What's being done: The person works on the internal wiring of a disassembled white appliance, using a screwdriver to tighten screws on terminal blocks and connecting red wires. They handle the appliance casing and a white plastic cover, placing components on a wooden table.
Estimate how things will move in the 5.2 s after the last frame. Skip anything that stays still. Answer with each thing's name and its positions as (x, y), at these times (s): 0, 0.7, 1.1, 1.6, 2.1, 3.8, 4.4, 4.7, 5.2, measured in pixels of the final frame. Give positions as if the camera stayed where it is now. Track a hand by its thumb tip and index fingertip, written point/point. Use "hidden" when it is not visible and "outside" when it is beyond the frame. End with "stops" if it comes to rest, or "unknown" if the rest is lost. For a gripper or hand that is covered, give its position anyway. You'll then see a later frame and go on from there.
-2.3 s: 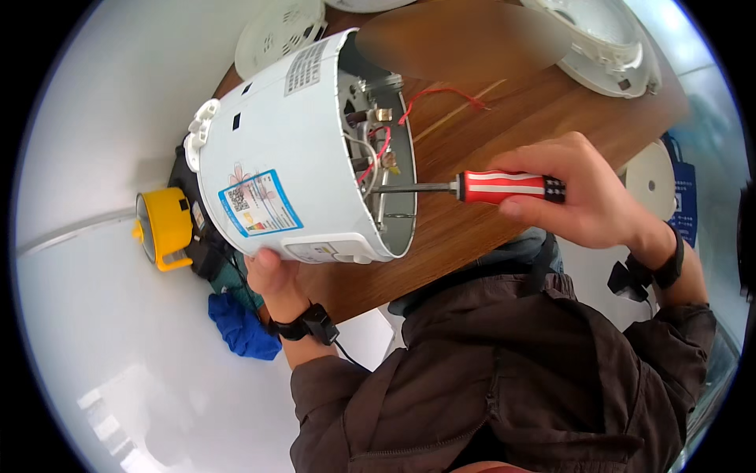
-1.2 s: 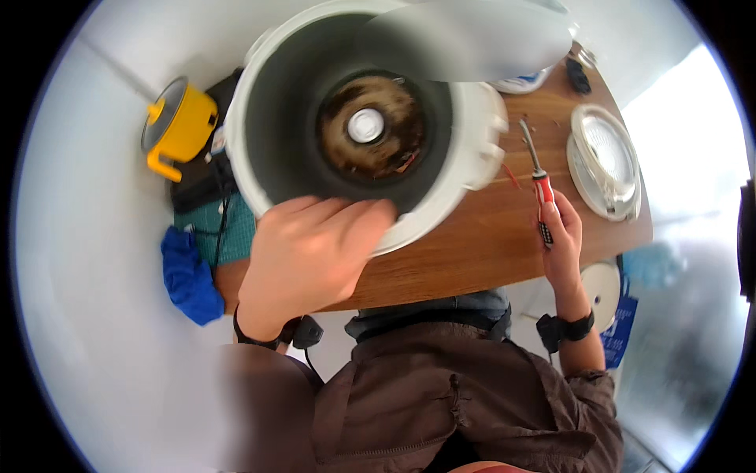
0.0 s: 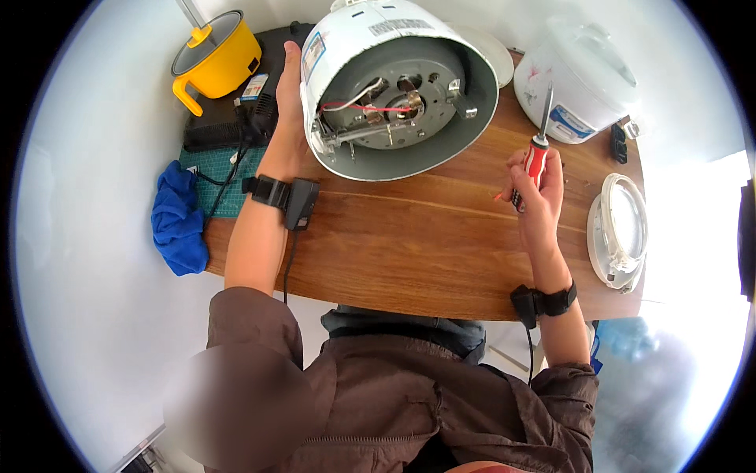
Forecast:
white rice cooker body: (396, 92) (406, 110) (413, 101) (432, 98) (444, 133) (441, 136) (440, 136) (439, 135) (444, 126)
flag-patterned screwdriver: (536, 154) (512, 147) (524, 150) (553, 152) (567, 151) (560, 155) stops
left hand: (291, 44)/(341, 39) (291, 55)/(350, 47) (306, 50)/(356, 43) (339, 62)/(373, 57) (349, 99)/(377, 93) (356, 105)/(377, 98) (355, 109)/(375, 103) (356, 111)/(376, 104) (409, 34)/(410, 27)
right hand: (514, 165)/(524, 154) (494, 152)/(496, 140) (506, 158)/(509, 133) (533, 161)/(533, 137) (547, 165)/(543, 138) (537, 160)/(539, 149) (528, 161)/(531, 149) (534, 155)/(537, 146) (536, 154)/(542, 147)

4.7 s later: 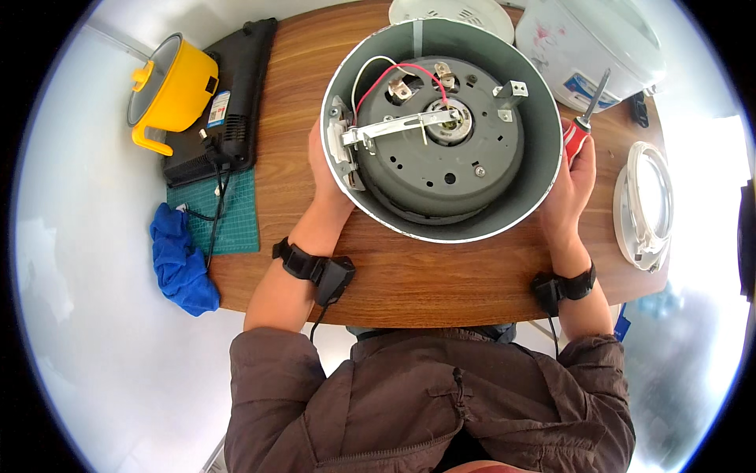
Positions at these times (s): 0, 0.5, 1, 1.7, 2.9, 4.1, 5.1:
flag-patterned screwdriver: (580, 128) (598, 130) (614, 139) (592, 195) (605, 205) (610, 193) (610, 193)
red wire with ring terminal: (398, 66) (398, 66) (435, 85) (413, 80) (382, 68) (392, 83) (419, 106)
left hand: (337, 113)/(359, 98) (375, 17)/(376, 5) (412, 73)/(400, 69) (388, 68)/(397, 69) (362, 70)/(365, 61) (373, 79)/(370, 69) (390, 107)/(400, 89)
right hand: (555, 135)/(556, 122) (557, 135)/(562, 125) (559, 143)/(566, 132) (558, 203)/(568, 190) (568, 222)/(584, 207) (591, 170)/(596, 166) (497, 182)/(507, 162)

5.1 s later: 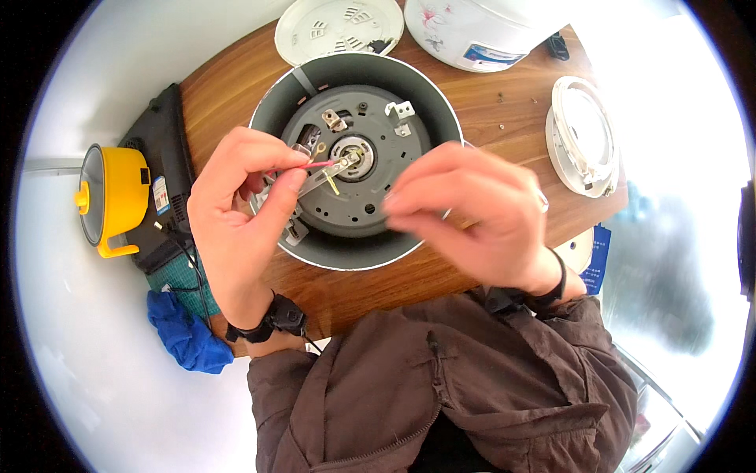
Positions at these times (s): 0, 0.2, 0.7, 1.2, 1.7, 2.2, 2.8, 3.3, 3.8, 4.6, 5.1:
red wire with ring terminal: (317, 166) (321, 172) (313, 197) (311, 176) (325, 171) (336, 173) (348, 179) (349, 177) (350, 179) (309, 168) (310, 163)
longer silver screw: hidden hidden hidden (408, 158) (365, 167) (364, 172) (372, 169) (361, 175) (361, 178) hidden hidden
left hand: (295, 176)/(295, 162) (300, 181)/(300, 168) (322, 202)/(324, 188) (296, 182)/(294, 171) (314, 182)/(314, 168) (320, 184)/(318, 172) (334, 197)/(334, 176) (332, 189)/(334, 178) (336, 190)/(335, 175) (303, 170)/(299, 166) (299, 171)/(300, 162)
right hand: (398, 216)/(398, 205) (359, 222)/(360, 216) (353, 213)/(360, 201) (400, 180)/(408, 161) (369, 183)/(368, 166) (368, 186)/(367, 170) (373, 185)/(375, 169) (368, 187)/(371, 176) (366, 191)/(371, 174) (519, 133)/(517, 127) (506, 127)/(504, 119)

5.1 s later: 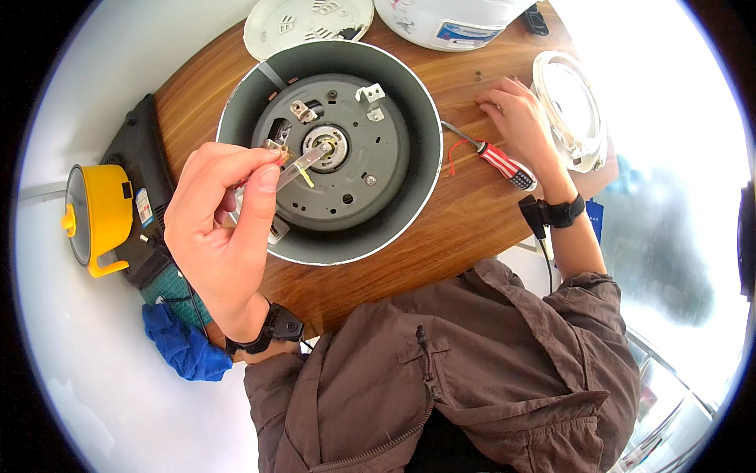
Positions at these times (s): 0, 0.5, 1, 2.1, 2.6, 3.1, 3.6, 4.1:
red wire with ring terminal: (279, 158) (307, 159) (279, 152) (254, 157) (260, 153) (267, 150) (311, 145) (327, 151)
small silver screw: (477, 102) (479, 111) (431, 149) hidden hidden hidden (260, 196) (253, 191)
left hand: (268, 167)/(268, 159) (290, 170)/(289, 158) (268, 166)/(265, 157) (248, 165)/(245, 159) (245, 167)/(245, 156) (253, 163)/(254, 152) (297, 159)/(299, 144) (316, 163)/(318, 150)
right hand: (487, 106)/(485, 98) (477, 120)/(487, 106) (447, 157)/(466, 136) (485, 100)/(489, 97) (486, 82)/(485, 74) (474, 79)/(477, 67) (337, 167)/(345, 149) (345, 150)/(352, 136)

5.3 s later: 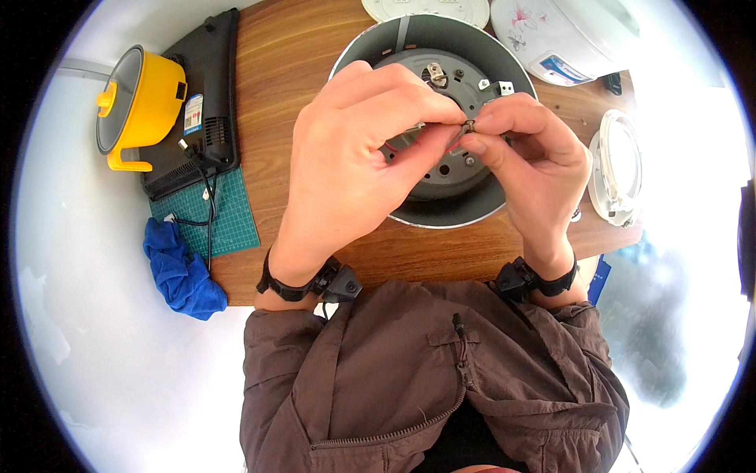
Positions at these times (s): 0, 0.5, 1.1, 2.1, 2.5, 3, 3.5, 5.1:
flag-patterned screwdriver: (552, 183) (552, 183) (552, 183) (552, 183) (552, 183) (554, 183) (590, 176) (464, 119)
red wire with ring terminal: (458, 134) (446, 150) (428, 135) (386, 93) (364, 103) stops
small silver screw: (469, 124) (466, 129) hidden (393, 89) (371, 100) (371, 102) (372, 99) (375, 96)
left hand: (432, 128)/(449, 118) (424, 135)/(443, 127) (419, 128)/(433, 114) (366, 95)/(372, 83) (345, 108)/(351, 96) (346, 114)/(350, 103) (349, 110)/(348, 99) (362, 108)/(355, 102)
right hand: (461, 140)/(475, 125) (458, 141)/(472, 126) (451, 128)/(460, 116) (593, 141)/(594, 131) (582, 182)/(585, 175) (560, 207)/(571, 185) (603, 208)/(612, 192) (553, 133)/(569, 33)

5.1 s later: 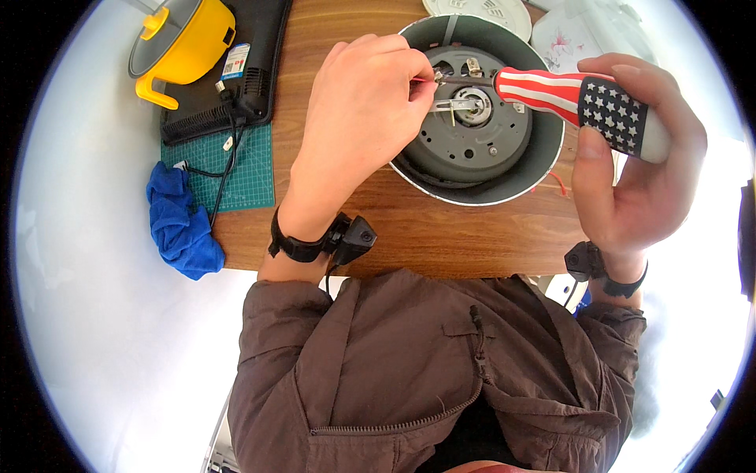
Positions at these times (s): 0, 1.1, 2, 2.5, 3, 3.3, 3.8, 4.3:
flag-patterned screwdriver: (549, 95) (511, 67) (474, 62) (502, 99) (469, 80) (478, 47) (484, 65) (499, 71)
red wire with ring terminal: (425, 80) (429, 78) (418, 76) (434, 65) (424, 57) (437, 55) (427, 65) (427, 67)
left hand: (424, 84)/(419, 78) (425, 83)/(420, 76) (425, 82)/(417, 73) (431, 77)/(423, 58) (437, 74)/(429, 57) (452, 72)/(446, 55) (443, 77)/(434, 55) (442, 81)/(431, 59)
right hand: (597, 126)/(624, 59) (558, 98)/(524, 5) (506, 11)/outside (527, 71)/outside (480, 25)/outside outside outside (525, 8)/outside

